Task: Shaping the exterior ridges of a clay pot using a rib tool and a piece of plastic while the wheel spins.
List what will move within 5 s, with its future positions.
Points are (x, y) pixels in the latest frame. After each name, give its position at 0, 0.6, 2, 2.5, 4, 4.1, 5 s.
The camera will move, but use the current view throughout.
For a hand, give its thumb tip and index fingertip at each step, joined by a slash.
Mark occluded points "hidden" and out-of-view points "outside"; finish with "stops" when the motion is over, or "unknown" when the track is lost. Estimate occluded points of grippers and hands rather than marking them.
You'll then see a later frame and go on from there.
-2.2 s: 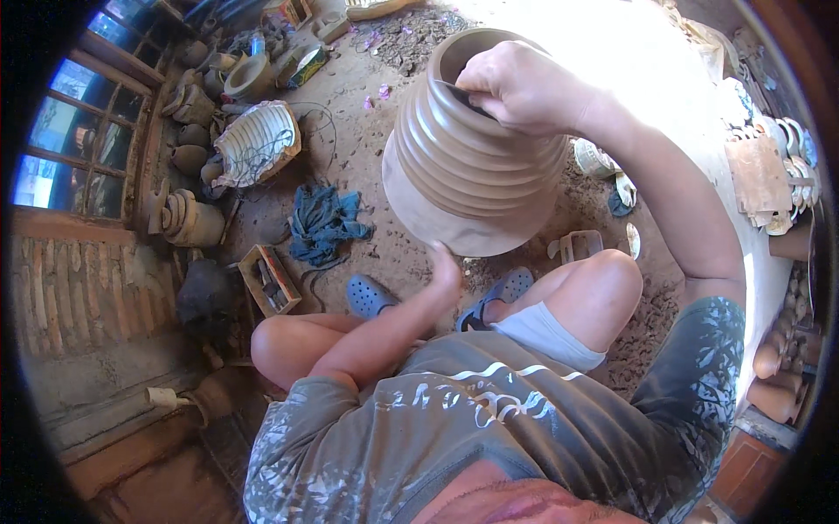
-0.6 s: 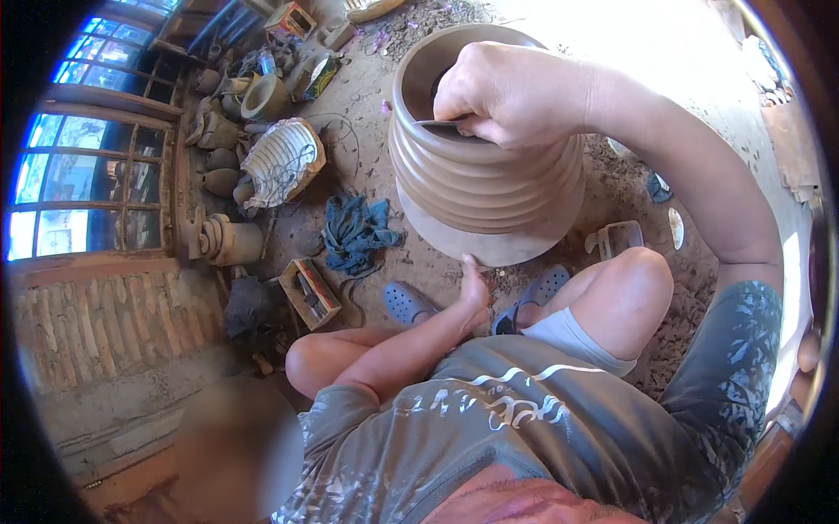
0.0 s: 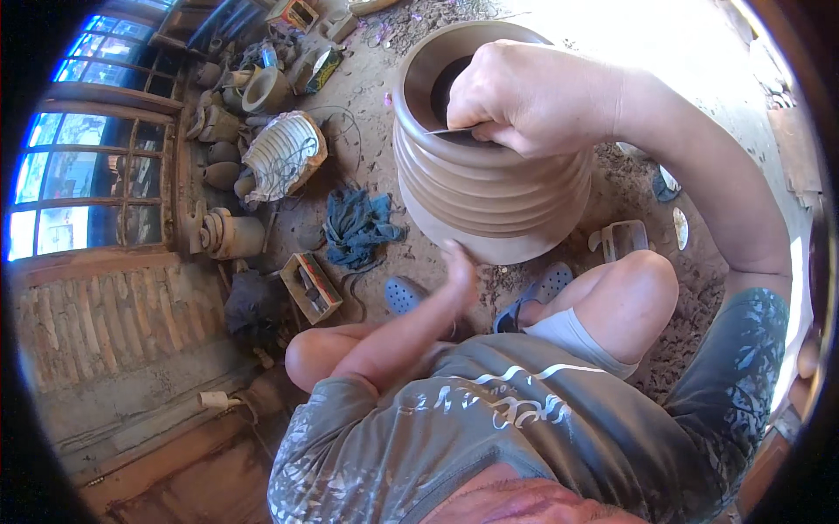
round pottery wheel: (490, 244) (492, 244) (505, 197) (482, 199) (499, 234) (505, 226) (497, 207)
thin pale blue rib tool: (452, 130) (441, 134) (603, 365) (600, 366) hidden hidden hidden
bright yellow rib tool: hidden hidden (601, 390) (593, 389) (601, 210) (599, 210) (448, 48)
left hand: (443, 231)/(453, 236) (437, 221)/(437, 226) (415, 233)/(419, 197) (422, 252)/(417, 202) (465, 260)/(442, 209) (463, 251)/(443, 196) (487, 244)/(474, 241)
right hand: (489, 132)/(487, 123) (483, 136)/(487, 130) (613, 370)/(612, 370) (602, 394)/(602, 393) (602, 207)/(597, 205) (603, 206)/(598, 202) (469, 40)/(464, 30)

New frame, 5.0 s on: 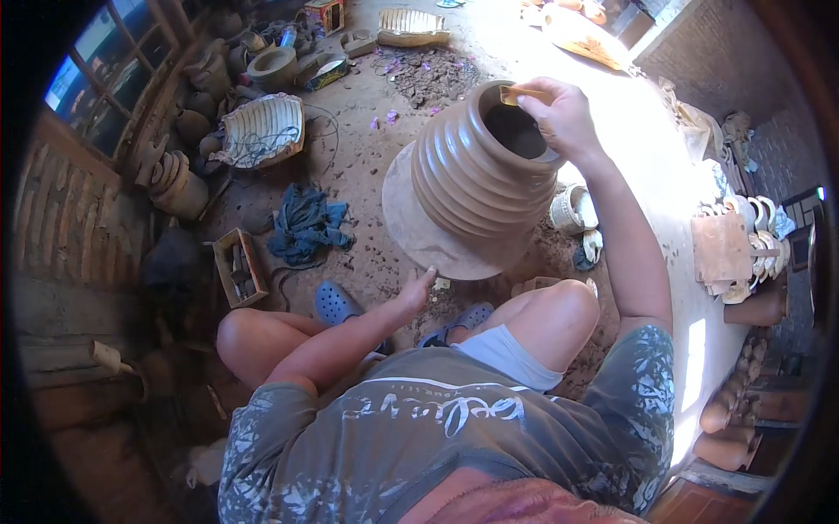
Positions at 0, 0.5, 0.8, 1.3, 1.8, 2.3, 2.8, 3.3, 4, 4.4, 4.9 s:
round pottery wheel: (448, 238) (451, 240) (448, 240) (449, 243) (448, 243) (448, 246) (448, 250) (443, 255) (429, 264) (428, 268) (421, 277)
bright yellow rib tool: (522, 96) (529, 97) (519, 92) (507, 93) (492, 97) (477, 94) (478, 115) (492, 127) (492, 135) (491, 140) (478, 144)
left hand: (435, 266)/(416, 266) (406, 242)/(405, 246) (434, 268)/(435, 277) (432, 268)/(437, 273) (446, 276)/(448, 289) (429, 264)/(440, 275) (406, 247)/(416, 249) (386, 221)/(390, 231) (430, 276)/(435, 288) (384, 224)/(387, 234) (359, 192)/(340, 196)
right hand: (520, 98)/(516, 91) (531, 96)/(532, 92) (519, 89)/(521, 80) (513, 90)/(516, 83) (502, 97)/(499, 88) (491, 95)/(479, 88) (492, 114)/(481, 109) (498, 132)/(490, 123) (496, 139)/(491, 133) (501, 144)/(492, 137) (495, 148)/(491, 140)

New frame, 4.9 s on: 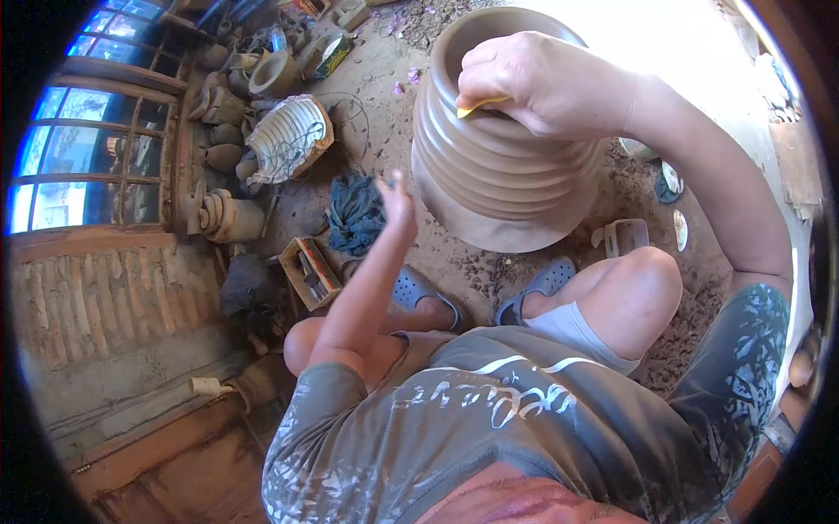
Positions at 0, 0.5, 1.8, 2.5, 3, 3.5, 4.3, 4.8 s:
round pottery wheel: (498, 229) (520, 228) (524, 192) (465, 229) stops
bright yellow rib tool: (476, 106) (456, 115) hidden hidden (609, 414) hidden hidden hidden
plastic bag wrapped around a grey rib: hidden hidden (607, 303) (659, 273) (722, 228) (535, 253) (557, 265) (571, 280)
left hand: (396, 172)/(382, 178) (509, 277)/(486, 225) (437, 235)/(434, 192) (522, 297)/(526, 268) (591, 290)/(593, 271) (518, 222)/(543, 211) (558, 287)/(549, 224) (569, 293)/(575, 227)
right hand: (488, 114)/(479, 106) (492, 121)/(487, 112) (624, 386)/(622, 386) (604, 291)/(606, 287) (736, 248)/(735, 229) (561, 325)/(540, 315) (588, 282)/(601, 277) (595, 288)/(598, 260)

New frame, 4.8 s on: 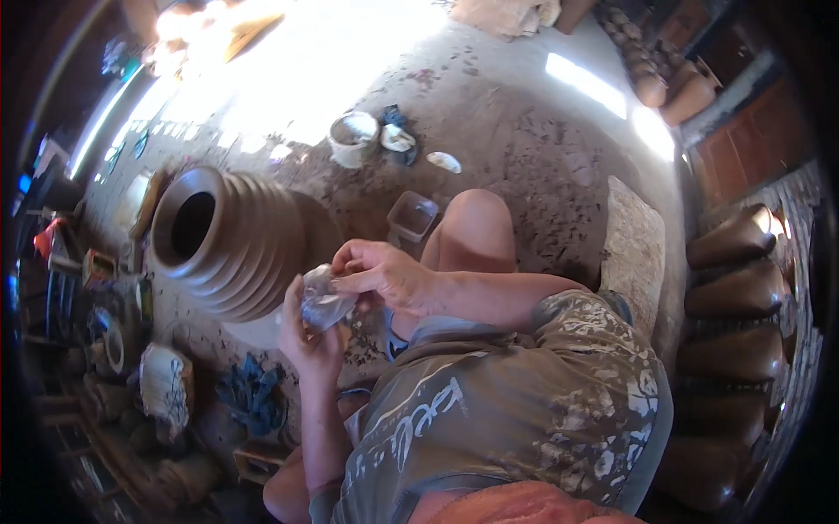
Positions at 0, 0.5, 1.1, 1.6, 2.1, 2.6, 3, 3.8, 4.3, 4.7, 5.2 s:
plastic bag wrapped around a grey rib: (325, 297) (314, 320) (316, 323) (327, 311) (330, 299) (318, 314) (326, 299) (350, 313) (322, 299) (324, 270) (358, 243)
left hand: (337, 305)/(289, 270) (345, 327)/(279, 289) (319, 336)/(297, 310) (345, 324)/(307, 283) (318, 334)/(284, 300) (309, 312)/(304, 296) (340, 309)/(311, 298) (340, 316)/(354, 333) (319, 299)/(336, 288) (339, 278)/(335, 273) (357, 281)/(351, 263)
right hand: (342, 283)/(332, 266) (317, 317)/(310, 312) (311, 342)/(301, 334) (323, 319)/(312, 313) (329, 304)/(329, 303) (321, 308)/(319, 315) (328, 282)/(327, 287) (366, 304)/(360, 309) (337, 293)/(314, 290) (334, 263)/(319, 262) (364, 225)/(348, 231)

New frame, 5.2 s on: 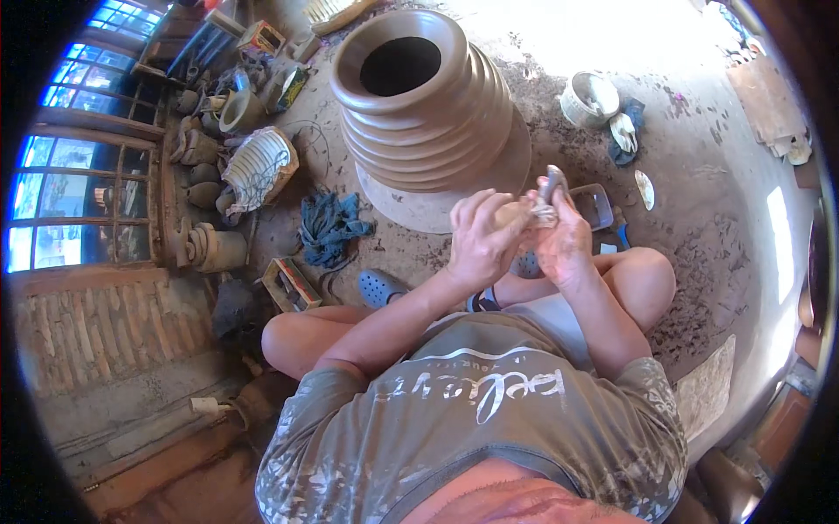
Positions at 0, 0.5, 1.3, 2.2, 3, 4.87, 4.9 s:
round pottery wheel: (433, 203) (433, 203) (433, 203) (485, 179) (464, 204) (448, 197) (447, 196)
plastic bag wrapped around a grey rib: (543, 199) (562, 204) (518, 224) (600, 207) hidden (513, 27) (511, 26)
left hand: (515, 230)/(525, 214) (539, 226)/(538, 205) (511, 221)/(510, 220) (444, 258)/(432, 210) (452, 263)/(449, 236) (406, 201)/(424, 206) (387, 196)/(404, 197)
right hand: (559, 189)/(541, 180) (575, 187)/(566, 185) (511, 228)/(506, 221) (603, 207)/(604, 207) (593, 194)/(591, 189) (517, 36)/(501, 21) (514, 37)/(497, 21)

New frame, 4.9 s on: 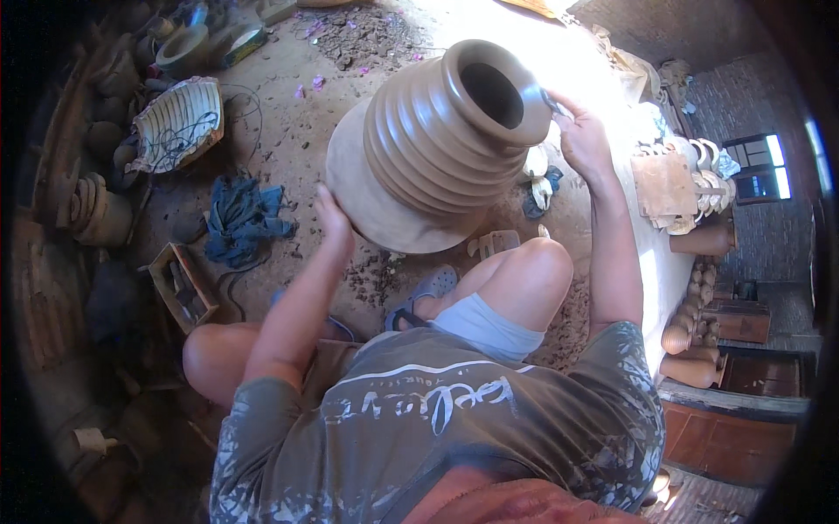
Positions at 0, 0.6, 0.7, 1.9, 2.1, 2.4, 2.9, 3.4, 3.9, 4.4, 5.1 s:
round pottery wheel: (393, 215) (397, 214) (395, 214) (392, 218) (387, 221) (389, 223) (377, 231) (385, 229) (389, 227) (395, 221) (395, 221)
plastic bag wrapped around a grey rib: (557, 106) (556, 112) (553, 109) (485, 98) (479, 99) (468, 103) (472, 105) (487, 103) (542, 139) (531, 145) (537, 156)
left hand: (338, 198)/(344, 204) (353, 208)/(359, 208) (376, 230)/(380, 228) (341, 194)/(316, 202) (389, 246)/(389, 252) (301, 171)/(308, 184) (293, 168)/(298, 179) (331, 196)/(320, 201) (325, 161)/(323, 166) (353, 218)/(361, 220) (352, 215)/(362, 214)
right hand: (556, 116)/(545, 96) (566, 118)/(550, 101) (569, 117)/(549, 97) (490, 108)/(475, 102) (488, 112)/(472, 111) (490, 109)/(481, 110) (483, 111)/(470, 112) (491, 109)/(484, 109) (554, 146)/(544, 128) (528, 146)/(524, 128) (536, 158)/(533, 136)

